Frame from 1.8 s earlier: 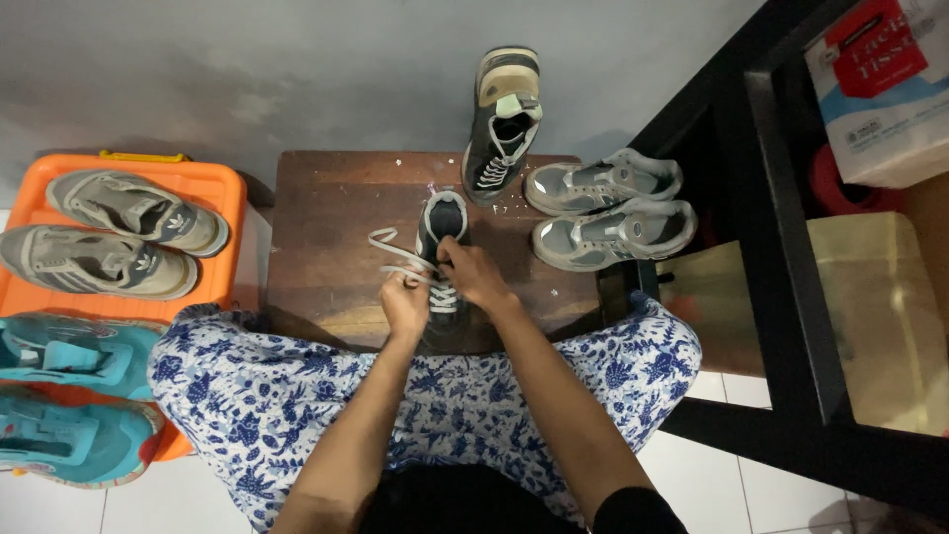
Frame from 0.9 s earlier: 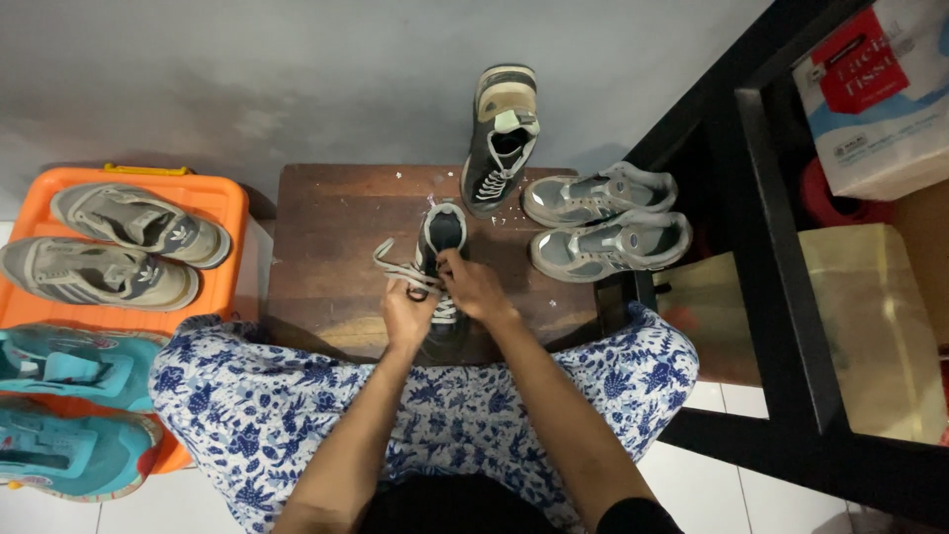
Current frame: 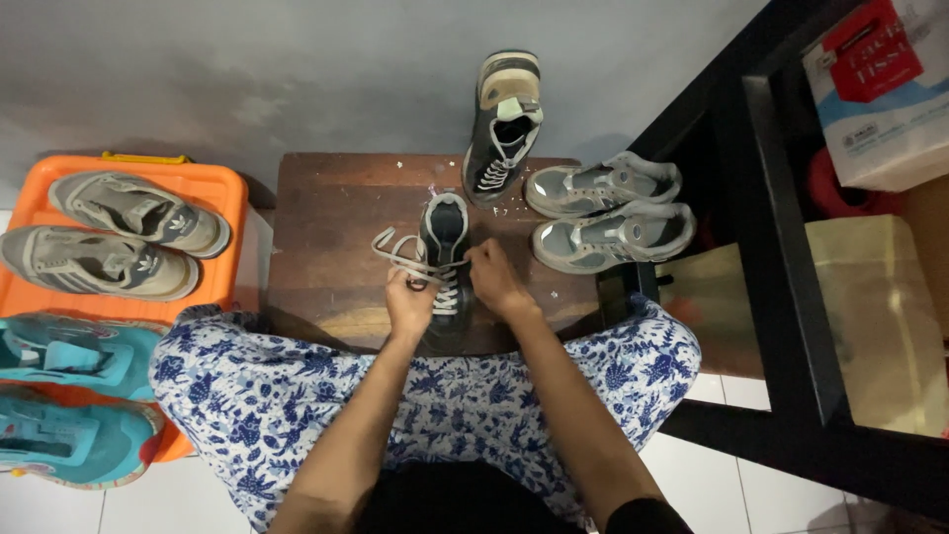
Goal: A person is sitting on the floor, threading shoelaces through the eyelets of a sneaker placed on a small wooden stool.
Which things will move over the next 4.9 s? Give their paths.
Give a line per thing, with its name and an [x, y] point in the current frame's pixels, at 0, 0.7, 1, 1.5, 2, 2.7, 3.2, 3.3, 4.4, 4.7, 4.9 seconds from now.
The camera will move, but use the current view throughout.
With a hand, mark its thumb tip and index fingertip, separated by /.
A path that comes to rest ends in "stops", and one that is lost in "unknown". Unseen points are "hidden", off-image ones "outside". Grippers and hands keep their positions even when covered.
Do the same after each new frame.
light grey shoelace: [424, 268] [424, 269] [424, 269] [421, 273] [423, 273] [427, 277] [432, 273] [432, 273] [445, 269] stops
left hand: [441, 279]/[427, 273] [439, 278]/[420, 273] [405, 275]/[404, 263] [368, 278]/[374, 281] [350, 276]/[363, 278] [374, 268]/[377, 272] [370, 260]/[374, 264] [371, 261]/[374, 265] [364, 259]/[371, 260] stops
right hand: [475, 267]/[467, 256] [467, 264]/[467, 256] [467, 262]/[469, 256] [469, 261]/[469, 255] [475, 255]/[474, 251] [489, 249]/[486, 246] [494, 244]/[493, 241] [498, 243]/[497, 241] [572, 218]/[569, 214] [598, 213]/[596, 209] [610, 210]/[609, 207]

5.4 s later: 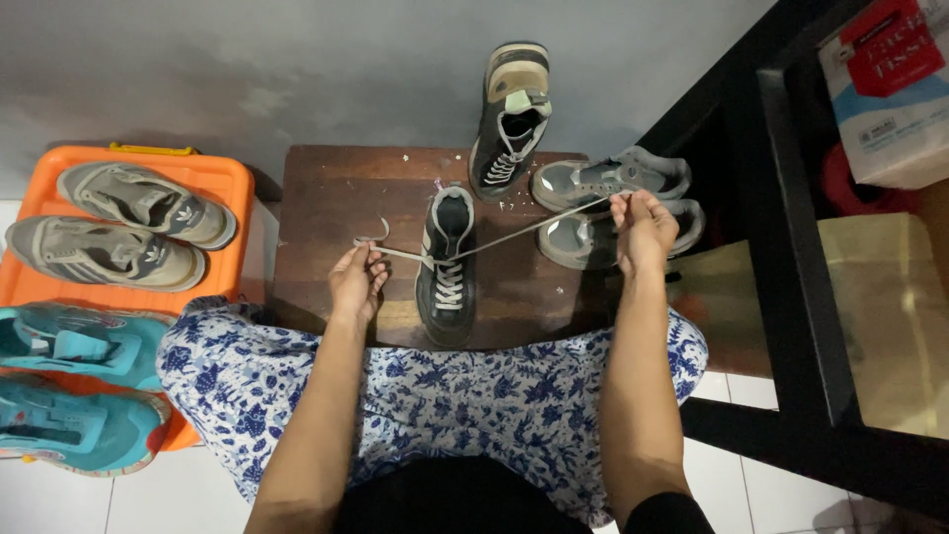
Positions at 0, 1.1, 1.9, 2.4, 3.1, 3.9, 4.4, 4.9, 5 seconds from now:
left hand: [363, 243]/[369, 244] [430, 273]/[427, 266] [432, 263]/[428, 273] [433, 256]/[445, 249] [434, 262]/[437, 237] [429, 259]/[439, 246] [435, 256]/[436, 234] [442, 264]/[446, 259] [445, 259]/[447, 257]
right hand: [642, 195]/[642, 192] [639, 197]/[641, 194] [639, 196]/[641, 193] [640, 195]/[641, 193] [654, 189]/[654, 188] [653, 191]/[654, 189] [656, 191]/[657, 191] [649, 193]/[667, 186] [649, 191]/[667, 184]

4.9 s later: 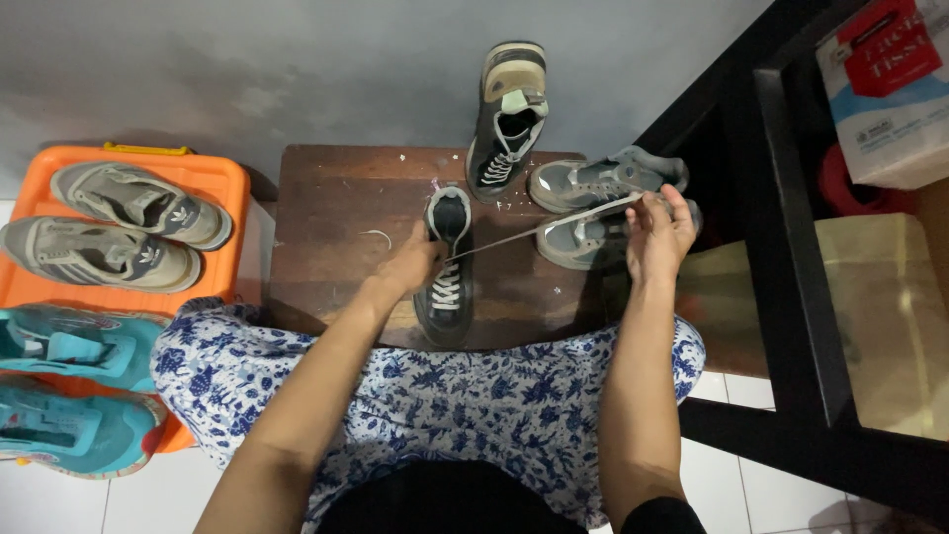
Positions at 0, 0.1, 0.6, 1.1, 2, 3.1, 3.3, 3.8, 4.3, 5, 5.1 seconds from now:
right hand: [649, 194]/[667, 187] [649, 192]/[667, 186] [657, 191]/[662, 196] [663, 192]/[664, 204] [659, 199]/[662, 202] [511, 250]/[510, 239] [482, 254]/[482, 249] [473, 263]/[473, 259] [471, 265]/[472, 261] [467, 263]/[464, 257] [468, 262]/[465, 258]

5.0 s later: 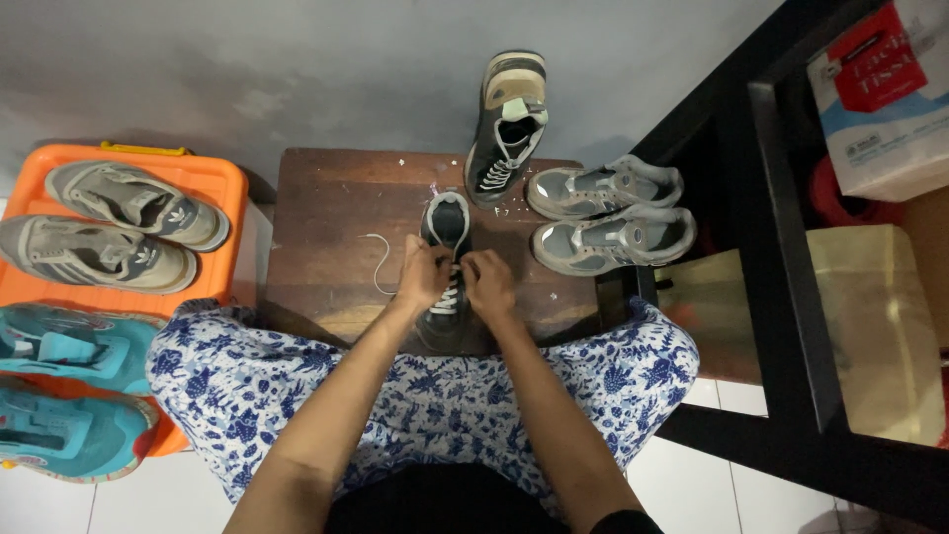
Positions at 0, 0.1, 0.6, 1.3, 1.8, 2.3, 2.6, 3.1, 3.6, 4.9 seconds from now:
light grey shoelace: [452, 273] [453, 273] [451, 275] [449, 280] [445, 273] [440, 271] [439, 268] [438, 264] [438, 264] [427, 260]
left hand: [446, 260]/[447, 256] [445, 264]/[450, 258] [447, 261]/[440, 262] [444, 269]/[442, 263] [434, 258]/[435, 259] [400, 239]/[403, 239] [375, 224]/[379, 223] [350, 211]/[354, 208] [349, 210]/[354, 208] [282, 184]/[284, 179]
right hand: [466, 267]/[463, 261] [467, 266]/[464, 261] [467, 264]/[468, 252] [465, 266]/[454, 248] [472, 264]/[456, 248] [478, 264]/[456, 243] [479, 267]/[455, 240] [484, 272]/[474, 236] [483, 264]/[478, 261] [463, 258]/[468, 249]

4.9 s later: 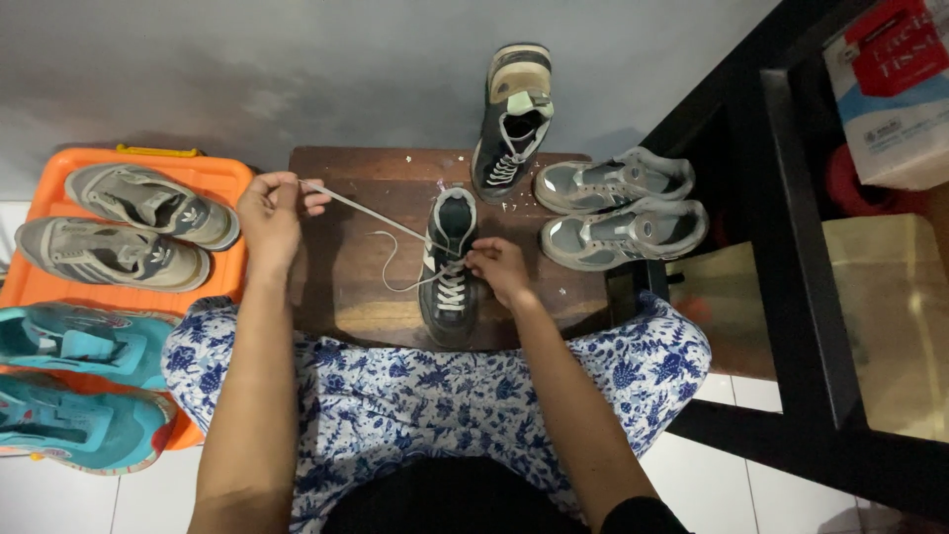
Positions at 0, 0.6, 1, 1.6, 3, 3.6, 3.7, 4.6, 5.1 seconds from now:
left hand: [288, 182]/[290, 177] [262, 179]/[261, 175] [265, 181]/[264, 175] [268, 192]/[267, 187] [314, 176]/[319, 168] [430, 284]/[421, 278] [436, 282]/[427, 275] [390, 242]/[380, 241] [379, 226]/[370, 239]
right hand: [469, 255]/[474, 246] [467, 255]/[474, 236] [472, 254]/[460, 244] [466, 249]/[458, 246] [470, 257]/[462, 238] [474, 257]/[463, 235] [473, 260]/[463, 236] [471, 260]/[462, 234] [452, 265]/[449, 257]

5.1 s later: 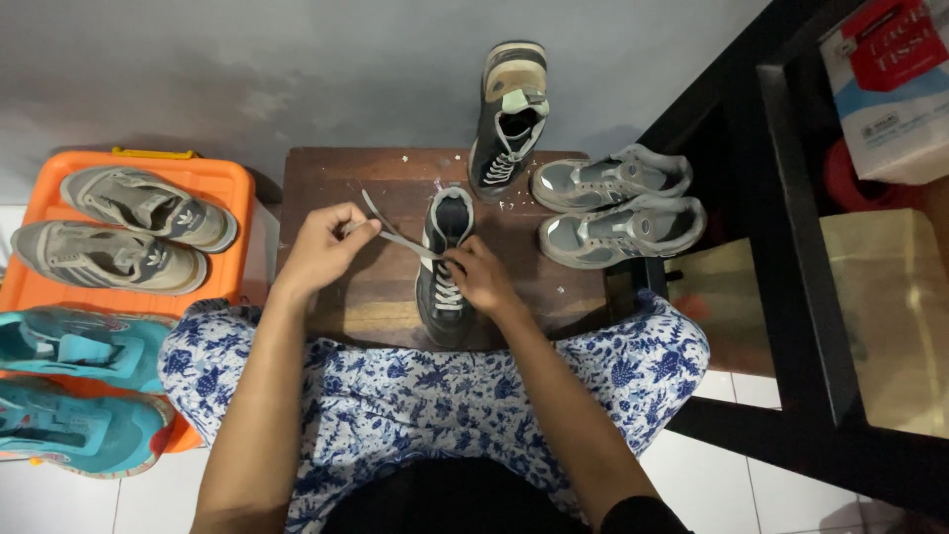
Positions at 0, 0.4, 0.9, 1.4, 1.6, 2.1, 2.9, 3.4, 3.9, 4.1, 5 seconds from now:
left hand: [376, 229]/[367, 243] [320, 199]/[312, 219] [327, 200]/[312, 194] [304, 197]/[280, 199] [304, 202]/[284, 202] [342, 229]/[346, 214] [424, 269]/[408, 272] [429, 267]/[423, 257] [430, 263]/[422, 259] [430, 263]/[424, 259] [431, 263]/[429, 254]
right hand: [450, 267]/[448, 260] [446, 272]/[447, 263] [445, 273]/[447, 266] [436, 267]/[435, 255] [431, 266]/[428, 251] [414, 254]/[411, 237] [452, 253]/[447, 244] stops

